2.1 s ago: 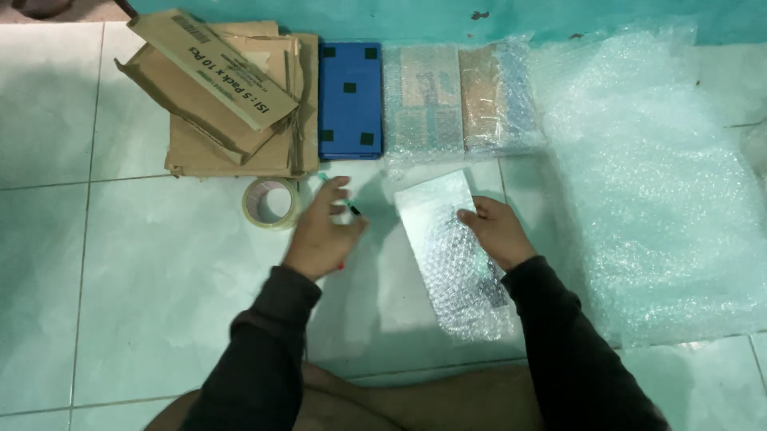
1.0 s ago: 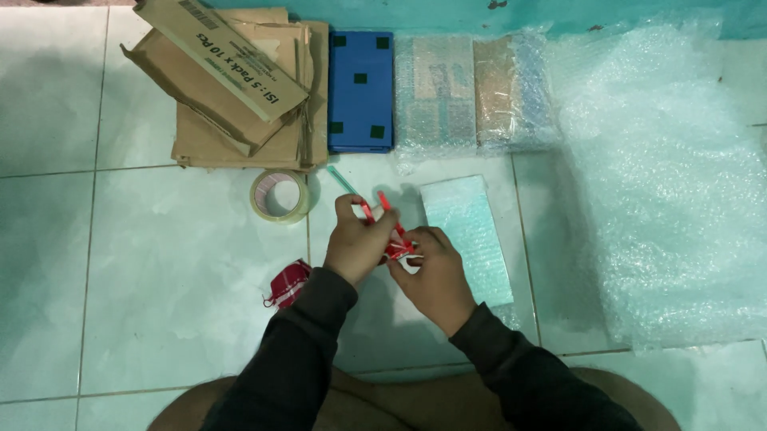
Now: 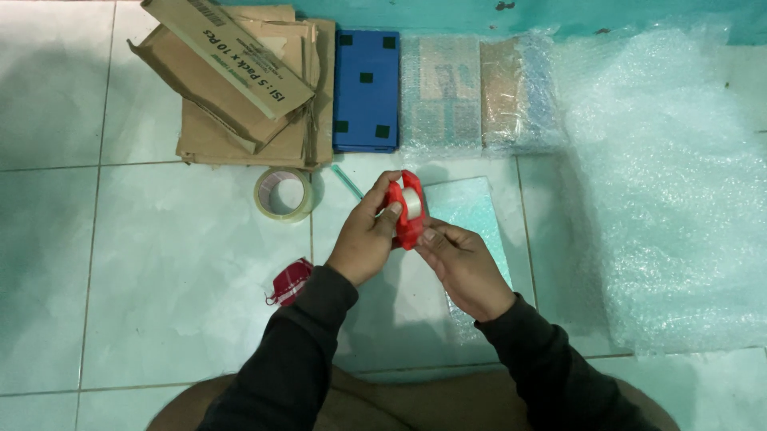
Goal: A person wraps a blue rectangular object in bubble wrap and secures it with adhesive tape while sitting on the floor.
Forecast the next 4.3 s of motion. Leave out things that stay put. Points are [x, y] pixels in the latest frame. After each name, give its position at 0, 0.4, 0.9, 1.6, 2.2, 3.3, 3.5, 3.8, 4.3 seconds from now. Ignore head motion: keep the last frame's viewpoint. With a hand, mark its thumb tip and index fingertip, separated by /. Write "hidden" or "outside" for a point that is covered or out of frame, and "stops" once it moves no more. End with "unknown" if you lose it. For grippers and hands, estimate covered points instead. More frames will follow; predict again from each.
bubble-wrapped shiny flat rectangle: [472, 239] [472, 239] [472, 239] [472, 239] [472, 239] [468, 257] [469, 255] [464, 244] [448, 240]
red tape dispenser: [406, 210] [399, 204] [398, 202] [398, 202] [399, 199] [355, 220] [347, 226] stops
left hand: [391, 201]/[394, 171] [378, 191]/[379, 161] [377, 186]/[377, 157] [375, 184]/[372, 159] [425, 227]/[375, 165] [366, 236]/[344, 200] [358, 243]/[320, 208] [394, 199]/[358, 178] [411, 216]/[412, 182]
right hand: [425, 226]/[417, 242] [414, 237]/[410, 253] [414, 239]/[407, 252] [413, 238]/[407, 250] [412, 239]/[414, 252] [466, 227]/[518, 188] [459, 226]/[517, 176] [480, 216]/[533, 166] [521, 195]/[526, 163]

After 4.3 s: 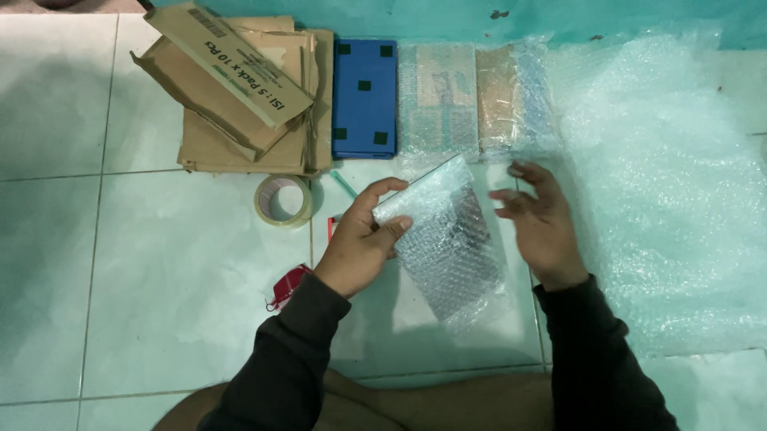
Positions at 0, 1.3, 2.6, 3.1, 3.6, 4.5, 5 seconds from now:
left hand: [407, 219]/[407, 186] [405, 231]/[421, 200] [407, 238]/[430, 214] [412, 238]/[436, 211] [413, 238]/[438, 208] [412, 239]/[439, 209] [409, 242]/[434, 206]
right hand: [514, 196]/[519, 165] [432, 233]/[452, 212] [430, 228]/[458, 213] [431, 228]/[462, 214] [436, 237]/[462, 213] [430, 229]/[460, 216] [427, 237]/[466, 213]

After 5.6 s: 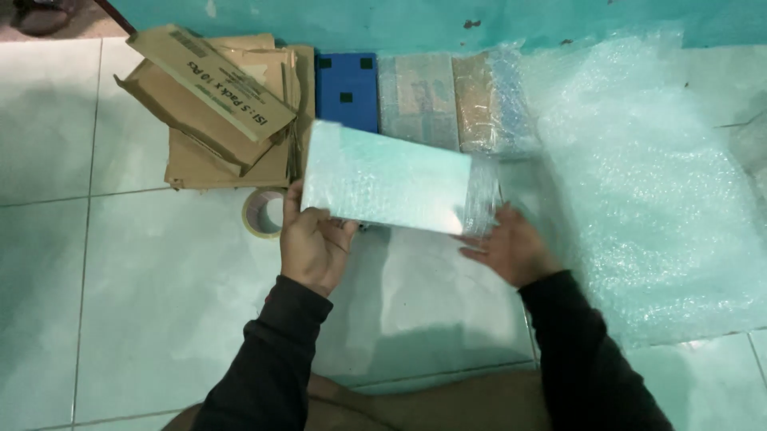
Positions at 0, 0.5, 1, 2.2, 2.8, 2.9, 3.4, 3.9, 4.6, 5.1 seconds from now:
bubble-wrapped shiny flat rectangle: [398, 182] [455, 206] [456, 267] stops
red tape dispenser: [325, 245] [325, 245] [327, 240] [420, 313] [416, 271] [417, 269] [416, 271] [409, 268] [399, 260] [397, 259]
left hand: [324, 208]/[309, 173] [369, 237]/[345, 198] [356, 252]/[312, 240] [394, 293]/[383, 260] [400, 262]/[387, 239] [396, 259]/[384, 238] [398, 256]/[384, 232] [393, 258]/[377, 230] [381, 243]/[370, 222] [376, 240]/[367, 222]
right hand: [506, 197]/[476, 201] [521, 184]/[514, 182] [478, 209]/[474, 210] [413, 342]/[432, 304] [419, 286]/[419, 288] [422, 280]/[417, 285] [418, 283]/[413, 301] [417, 286]/[414, 303] [414, 291]/[410, 311] [411, 293]/[410, 313]

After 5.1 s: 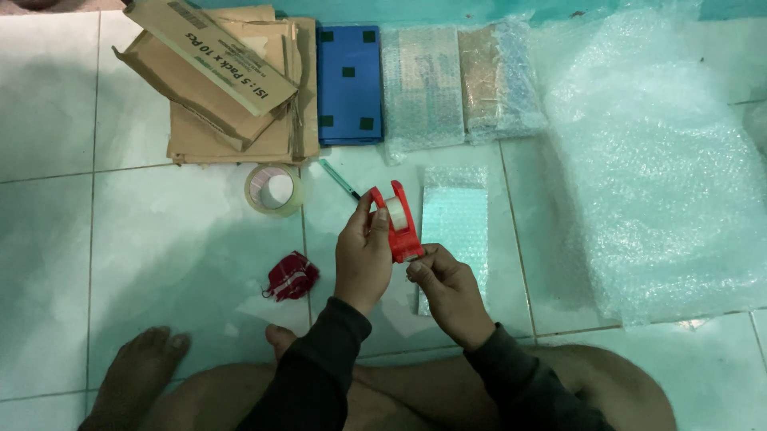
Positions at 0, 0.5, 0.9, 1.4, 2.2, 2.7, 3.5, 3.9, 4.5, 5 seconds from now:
bubble-wrapped shiny flat rectangle: [454, 236] [454, 236] [454, 236] [454, 236] [454, 236] [454, 236] [457, 244] [449, 237] [452, 276] [456, 275]
red tape dispenser: [398, 221] [399, 221] [400, 221] [400, 220] [408, 215] [412, 215] [335, 233] [335, 235] stops
left hand: [377, 209]/[369, 193] [379, 207]/[369, 195] [378, 206]/[368, 194] [380, 206]/[371, 193] [429, 238]/[386, 195] [434, 244]/[387, 198] [345, 249]/[313, 233] [379, 232]/[327, 205] [432, 248]/[433, 249] [437, 256]/[436, 262]
right hand: [412, 263]/[411, 283] [412, 261]/[411, 279] [411, 259]/[410, 276] [412, 262]/[406, 274] [418, 257]/[421, 272] [423, 249]/[423, 262] [453, 237]/[513, 207] [459, 242]/[508, 193] [470, 253]/[502, 175] [473, 251]/[510, 174]

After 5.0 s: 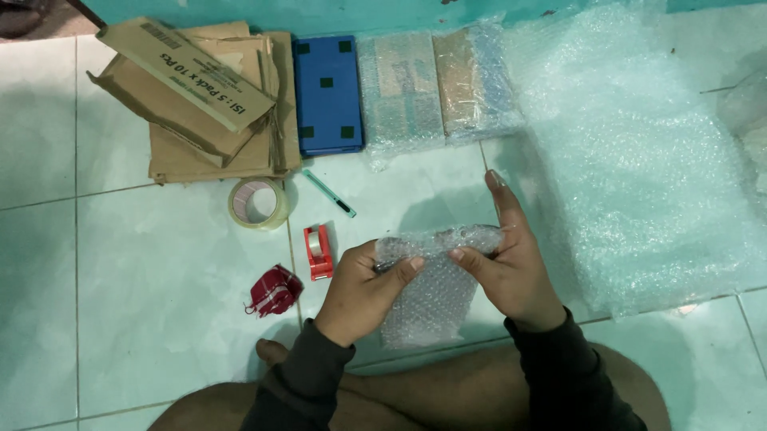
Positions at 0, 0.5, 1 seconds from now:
left hand: [417, 263]/[417, 268] [404, 269]/[421, 262] [380, 306]/[408, 295]
right hand: [454, 256]/[485, 178] [469, 267]/[519, 177] [482, 244]/[521, 172]

